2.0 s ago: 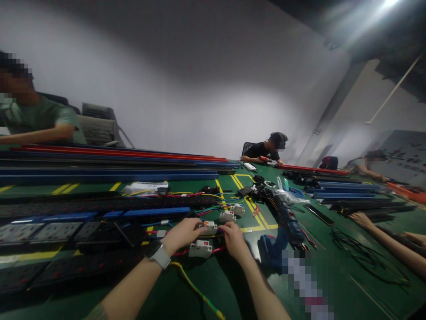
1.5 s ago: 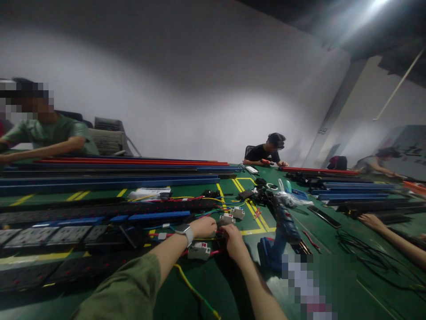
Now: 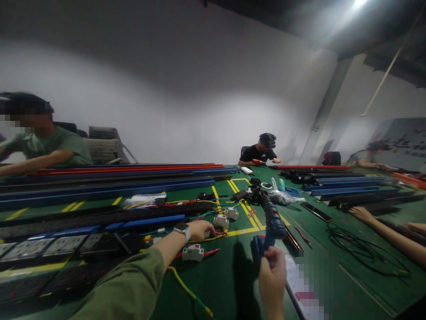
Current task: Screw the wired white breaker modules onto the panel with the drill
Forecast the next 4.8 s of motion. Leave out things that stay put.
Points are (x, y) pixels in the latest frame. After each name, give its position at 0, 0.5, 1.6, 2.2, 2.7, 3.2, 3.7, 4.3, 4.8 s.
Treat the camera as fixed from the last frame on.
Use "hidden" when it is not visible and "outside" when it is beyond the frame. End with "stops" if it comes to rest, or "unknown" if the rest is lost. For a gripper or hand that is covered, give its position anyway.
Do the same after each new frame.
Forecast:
blue cordless drill: (270, 233) hidden (251, 260) (250, 259) (249, 259) (247, 261) (247, 263) stops

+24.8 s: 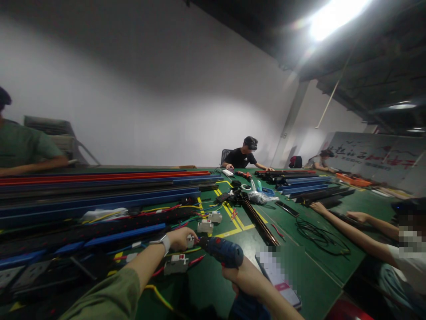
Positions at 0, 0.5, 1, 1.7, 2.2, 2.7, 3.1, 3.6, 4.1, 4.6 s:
blue cordless drill: (233, 268) (232, 270) (233, 269) (233, 269) (232, 269) (244, 250) (252, 238) stops

